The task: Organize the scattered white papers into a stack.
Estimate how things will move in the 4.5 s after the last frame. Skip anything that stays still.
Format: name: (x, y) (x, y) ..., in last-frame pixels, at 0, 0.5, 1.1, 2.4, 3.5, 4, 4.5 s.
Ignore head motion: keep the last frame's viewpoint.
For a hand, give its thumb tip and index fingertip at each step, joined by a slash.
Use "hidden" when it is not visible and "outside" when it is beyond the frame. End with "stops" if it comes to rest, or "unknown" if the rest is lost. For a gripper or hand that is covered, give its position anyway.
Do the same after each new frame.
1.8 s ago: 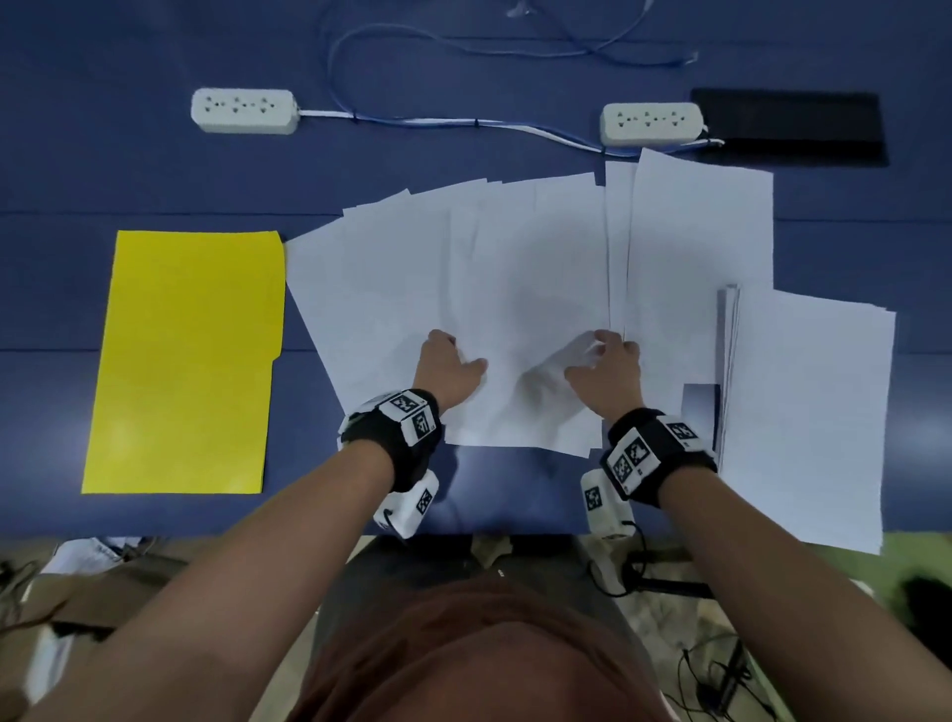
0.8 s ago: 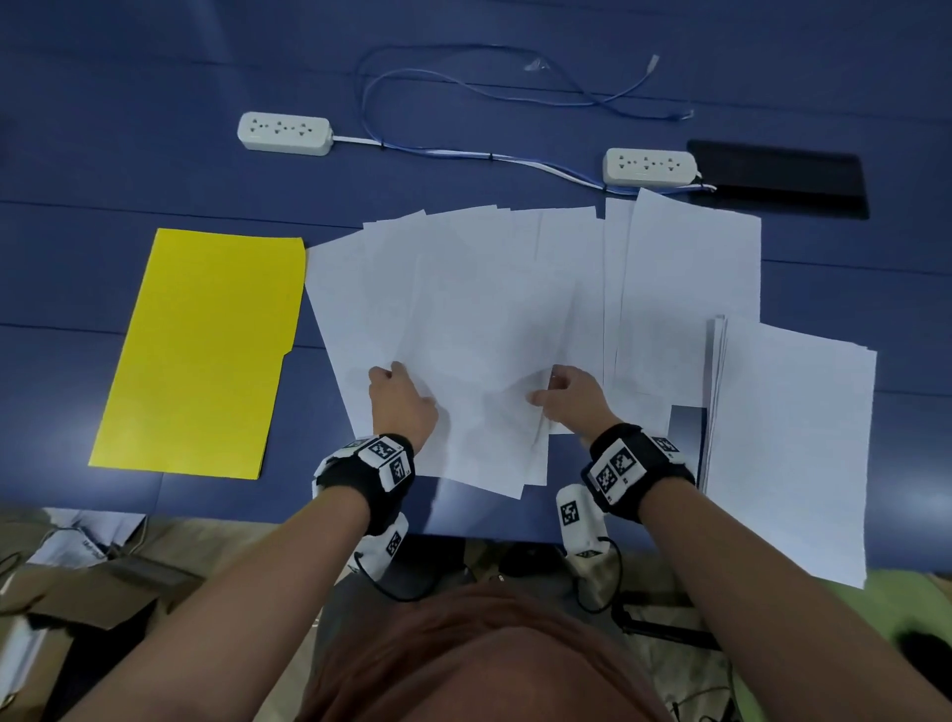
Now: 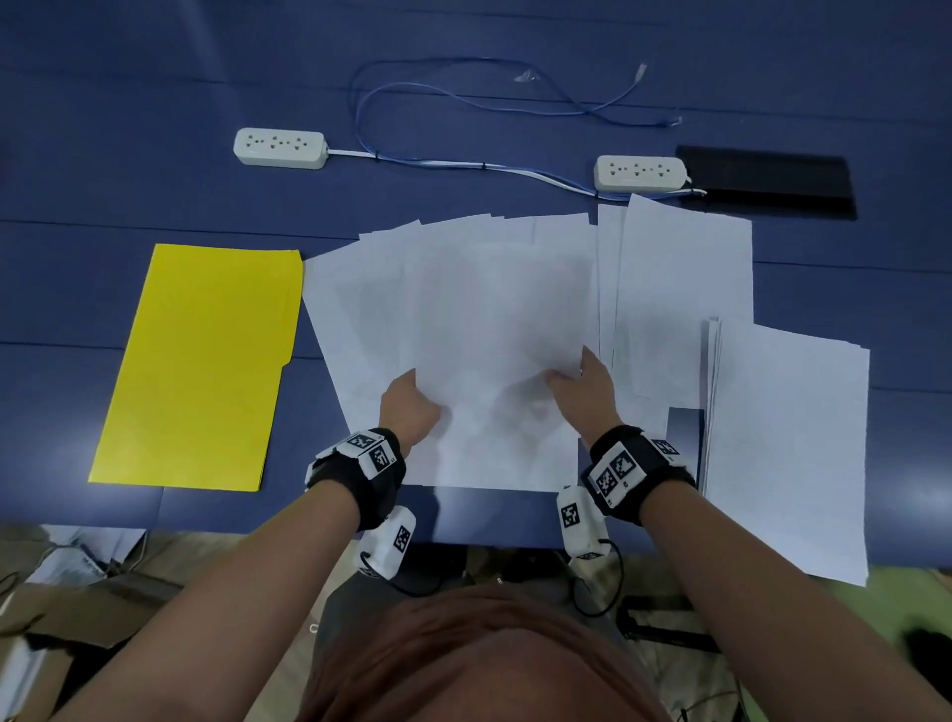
bunch of white paper sheets: (498, 357) (535, 234) (540, 284) (550, 279) (805, 385) (781, 443) (780, 445)
left hand: (433, 410)/(439, 394) (472, 295)/(456, 268) (485, 328)/(470, 303) (455, 320)/(467, 293) (716, 365)/(703, 376) (718, 416)/(717, 425) (723, 424)/(715, 413)
right hand: (551, 373)/(548, 360) (591, 289)/(591, 256) (597, 334)/(594, 308) (636, 335)/(623, 316) (905, 436)/(899, 430) (882, 475)/(872, 452) (861, 479)/(879, 447)

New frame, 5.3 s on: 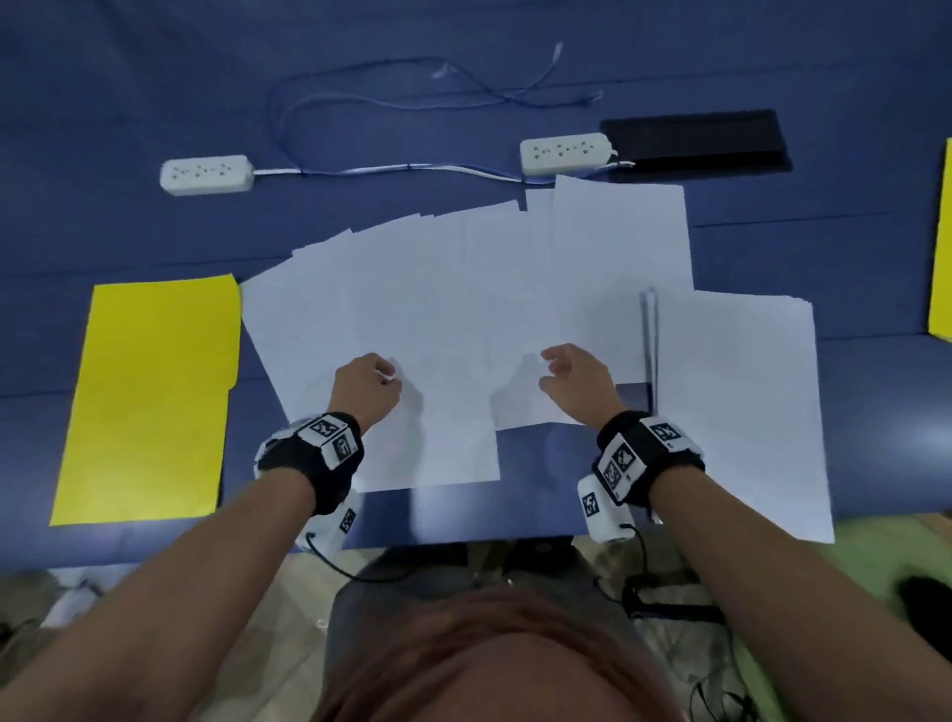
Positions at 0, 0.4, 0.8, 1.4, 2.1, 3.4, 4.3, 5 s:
bunch of white paper sheets: (424, 357) (405, 368) (411, 376) (409, 385) (403, 296) (466, 353) (457, 335) (490, 306)
left hand: (394, 379)/(391, 373) (377, 390)/(339, 372) (381, 398)/(347, 373) (392, 400)/(346, 374) (365, 336)/(348, 316) (392, 388)/(396, 372) (385, 376)/(389, 361) (404, 364)/(412, 343)
right hand: (544, 382)/(544, 359) (458, 381)/(476, 364) (472, 383)/(479, 377) (487, 372)/(480, 361) (499, 320)/(489, 306) (535, 364)/(530, 338) (541, 366)/(528, 338) (579, 356)/(601, 321)

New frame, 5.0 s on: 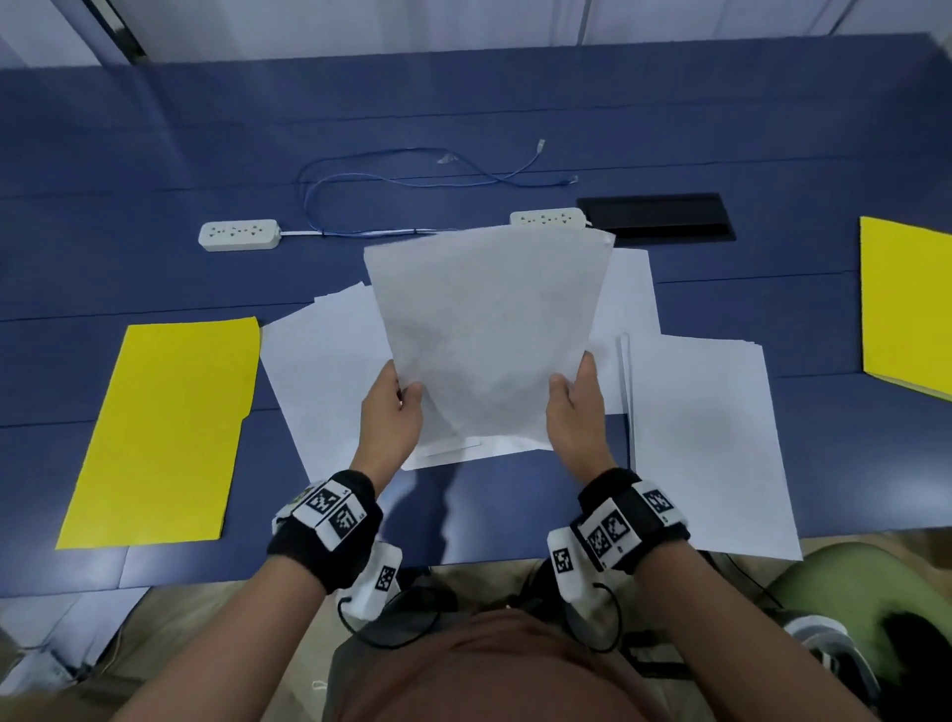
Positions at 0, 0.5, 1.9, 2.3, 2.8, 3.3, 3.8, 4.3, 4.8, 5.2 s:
bunch of white paper sheets: (488, 335) (653, 323) (709, 437) stops
bunch of white paper sheets: (357, 350) (357, 350) (357, 350) (357, 350) (358, 331) (309, 324) (315, 328) (318, 227) (406, 329) (411, 340)
left hand: (414, 384)/(421, 367) (566, 345)/(567, 349) (608, 409)/(599, 392) (489, 383)/(483, 371) (358, 403)/(330, 390) (356, 400)/(314, 395) (333, 413)/(334, 404) (342, 327)/(342, 319) (392, 370)/(390, 361) (388, 363)/(389, 353)
right hand: (563, 378)/(581, 350) (729, 373)/(721, 342) (726, 424)/(745, 384) (586, 385)/(587, 355) (454, 393)/(464, 365) (421, 396)/(448, 373) (420, 391)/(450, 355) (439, 307)/(448, 287) (485, 357)/(487, 336) (499, 357)/(499, 329)

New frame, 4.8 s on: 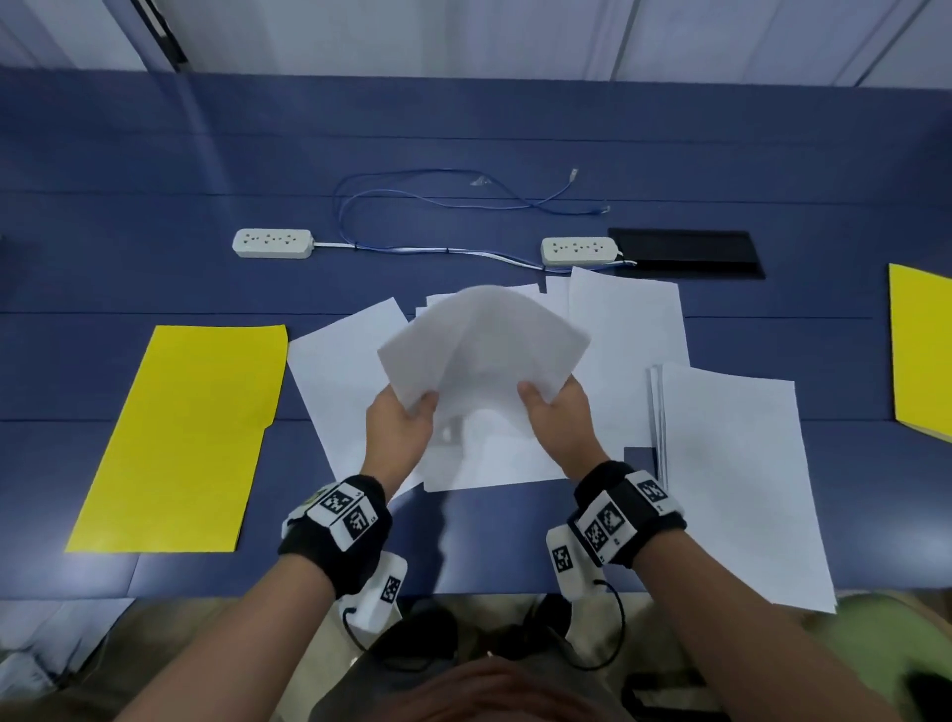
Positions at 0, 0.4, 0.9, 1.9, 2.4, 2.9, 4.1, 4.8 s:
bunch of white paper sheets: (483, 357) (487, 355) (488, 362) (656, 366) (739, 468) (730, 475) (742, 479) (742, 479)
bunch of white paper sheets: (350, 387) (350, 387) (350, 387) (350, 387) (350, 387) (350, 387) (350, 387) (400, 406)
loose white paper sheets: hidden hidden hidden (499, 374) (499, 374) (499, 374) (499, 374) (482, 384)
left hand: (430, 390)/(427, 381) (428, 384)/(430, 373) (435, 406)/(436, 398) (592, 378)/(582, 380) (692, 448)/(686, 439) (685, 458)/(682, 438) (408, 431)/(398, 419) (378, 410)/(335, 403)
right hand: (525, 383)/(527, 362) (541, 384)/(542, 356) (552, 403)/(546, 377) (748, 412)/(745, 383) (829, 495)/(817, 468) (813, 504)/(807, 473) (546, 420)/(541, 393) (453, 437)/(456, 398)

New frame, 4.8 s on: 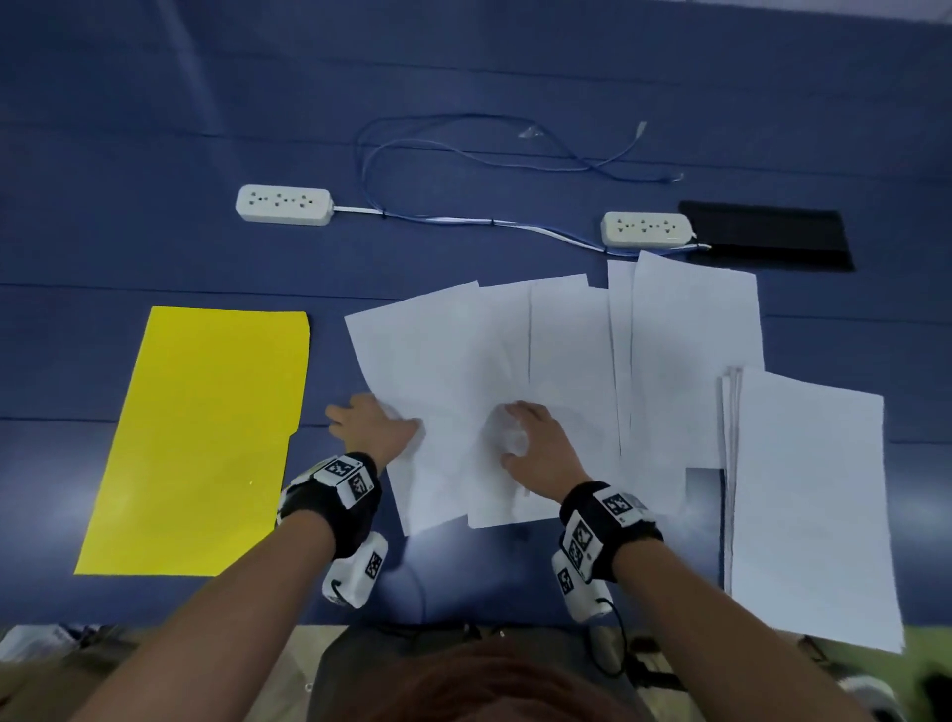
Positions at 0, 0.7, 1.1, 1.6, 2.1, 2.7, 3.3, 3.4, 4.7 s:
bunch of white paper sheets: (434, 402) (463, 413) (425, 413) (422, 366) (415, 318) (494, 418) (508, 432) (505, 436) (549, 384)
loose white paper sheets: (543, 399) (550, 415) (560, 419) (553, 417) (537, 422) (504, 450) stops
left hand: (419, 419)/(369, 407) (460, 431)/(404, 409) (435, 448)/(354, 433) (374, 401)/(376, 399) (375, 370)/(386, 347) (439, 446)/(440, 447) (466, 448)/(435, 427) (467, 449)/(436, 420) (478, 441)/(485, 406)
right hand: (505, 455)/(507, 407) (534, 462)/(549, 415) (562, 474)/(570, 421) (562, 485)/(553, 425) (549, 484)/(530, 432) (597, 431)/(609, 415) (562, 448)/(591, 427) (561, 453)/(594, 426) (598, 411)/(628, 419)

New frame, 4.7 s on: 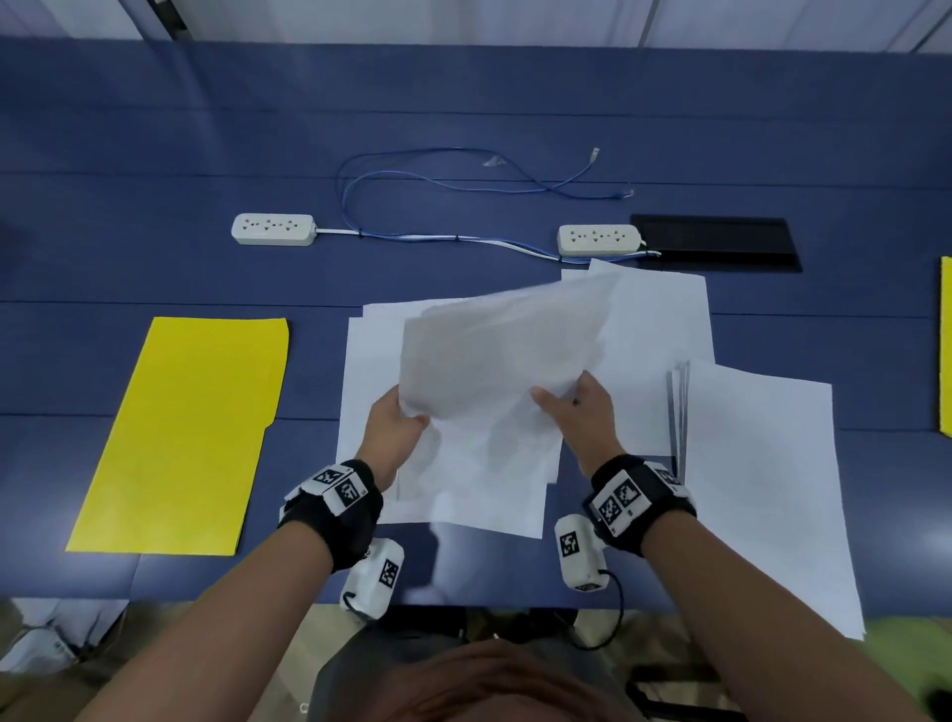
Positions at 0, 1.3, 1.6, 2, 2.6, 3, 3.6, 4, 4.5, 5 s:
bunch of white paper sheets: (495, 372) (522, 353) (524, 346) (516, 349) (529, 341) (525, 349) (657, 336) (758, 440) (775, 488) (771, 492)
left hand: (424, 421)/(431, 389) (457, 386)/(458, 365) (456, 380)/(458, 357) (449, 389)/(455, 367) (451, 383)/(459, 364) (457, 395)/(463, 378) (552, 352)/(553, 364) (660, 430)/(656, 443) (702, 472)/(697, 474) (702, 481)/(695, 469)
right hand: (532, 390)/(559, 397) (584, 388)/(573, 367) (587, 390)/(579, 362) (581, 405)/(571, 385) (583, 395)/(584, 381) (583, 402)/(580, 384) (724, 387)/(719, 358) (837, 479)/(834, 457) (852, 513)/(838, 485) (841, 518)/(848, 480)

